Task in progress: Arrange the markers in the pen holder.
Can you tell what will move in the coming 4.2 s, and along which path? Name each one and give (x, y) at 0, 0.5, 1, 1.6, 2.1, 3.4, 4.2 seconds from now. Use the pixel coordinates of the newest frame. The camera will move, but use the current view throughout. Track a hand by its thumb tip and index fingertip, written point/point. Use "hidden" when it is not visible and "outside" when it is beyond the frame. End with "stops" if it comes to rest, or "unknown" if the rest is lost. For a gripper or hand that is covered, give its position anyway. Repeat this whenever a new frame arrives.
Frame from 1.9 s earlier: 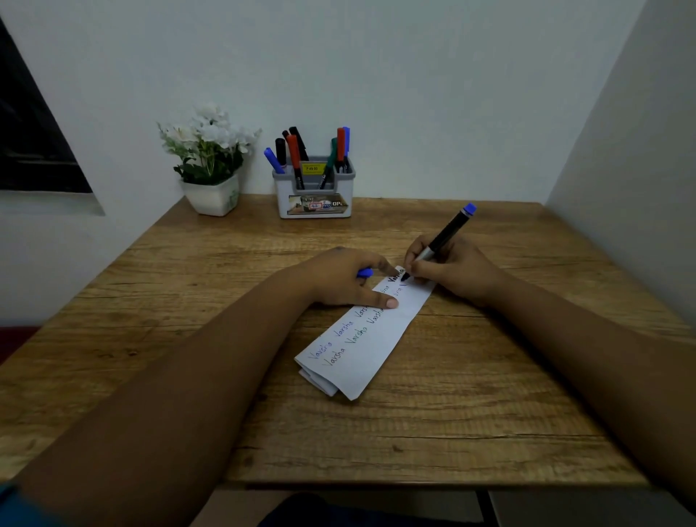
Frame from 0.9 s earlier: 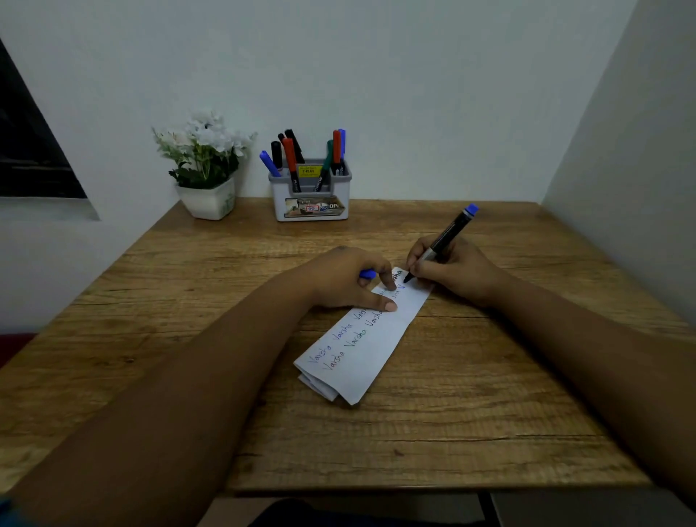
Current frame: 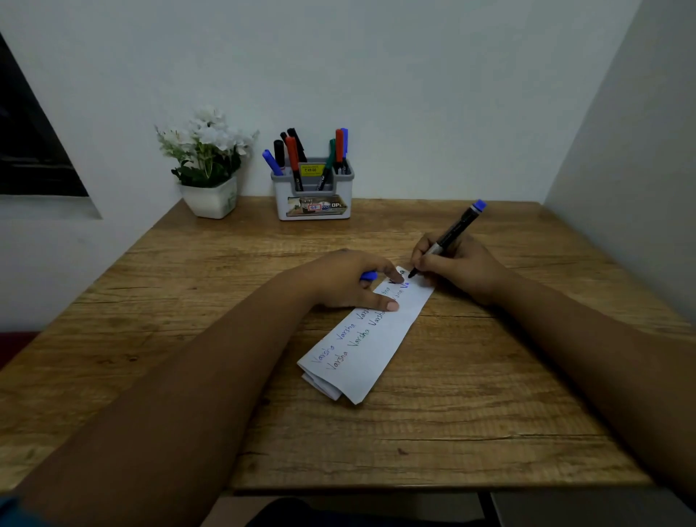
right hand: (416, 261)/(414, 265) (413, 266)/(410, 270) (417, 264)/(413, 267) (416, 262)/(413, 266) (420, 257)/(420, 262) (420, 257)/(421, 264) (426, 251)/(429, 261)

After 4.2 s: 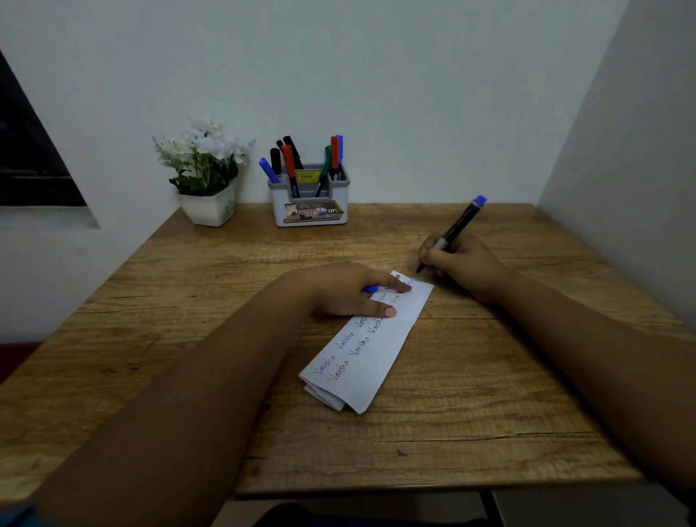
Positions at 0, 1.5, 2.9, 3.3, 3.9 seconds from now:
black-barrelled marker with blue end: (452, 233) (423, 240) (331, 232) (359, 136) (304, 138)
blue marker cap: (371, 289) (370, 254) (302, 189) (380, 96) (304, 103)
left hand: (394, 307)/(408, 279) (388, 249)/(387, 253) (307, 195)/(308, 186) (281, 190)/(275, 178) (291, 200)/(281, 187)
right hand: (422, 254)/(426, 265) (401, 234)/(389, 251) (313, 218)/(294, 161) (368, 123)/(386, 87) (304, 118)/(306, 90)

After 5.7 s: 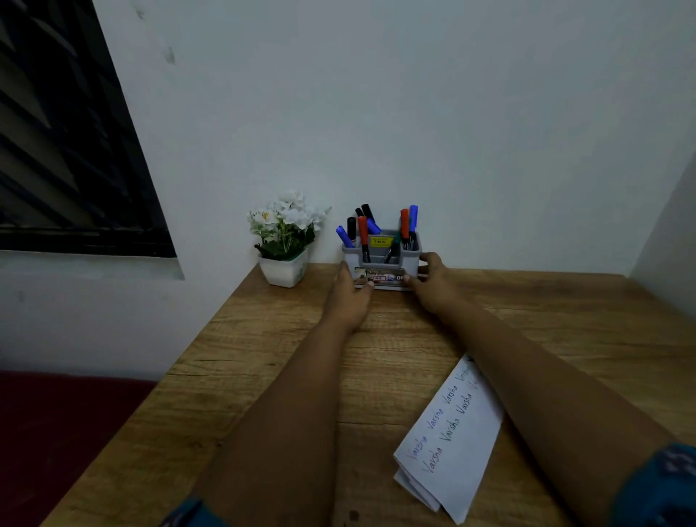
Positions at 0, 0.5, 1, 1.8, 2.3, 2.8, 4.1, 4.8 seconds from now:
green-capped marker: (395, 246) (395, 246) (395, 246) (395, 246) (395, 246) (396, 247) (392, 225) (392, 225)
left hand: (370, 278)/(343, 260) (361, 278)/(345, 262) (362, 278)/(344, 260) (361, 278)/(349, 262) (366, 282)/(341, 259) (365, 275)/(345, 252) (389, 291)/(369, 253) (357, 270)/(344, 263)
right hand: (405, 272)/(418, 254) (405, 272)/(417, 256) (405, 273)/(416, 257) (404, 272)/(416, 257) (399, 273)/(419, 250) (391, 232)/(416, 211) (353, 179)/(354, 185) (330, 240)/(332, 228)

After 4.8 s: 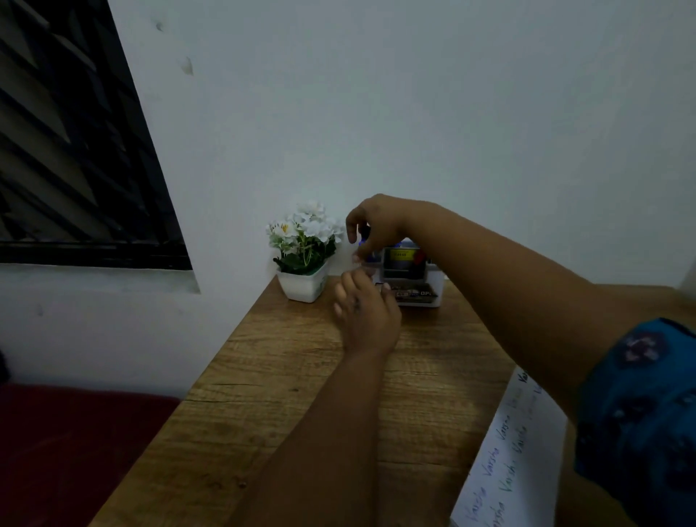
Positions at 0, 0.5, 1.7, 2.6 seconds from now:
red-capped marker: (418, 259) (418, 259) (418, 259) (398, 253)
green-capped marker: (423, 237) (423, 237) (423, 237) (408, 243)
slim blue-capped marker: (365, 242) (379, 236) stops
right hand: (354, 254)/(355, 241) (373, 220)/(362, 198) (452, 210)/(436, 191) (399, 237)/(399, 225)

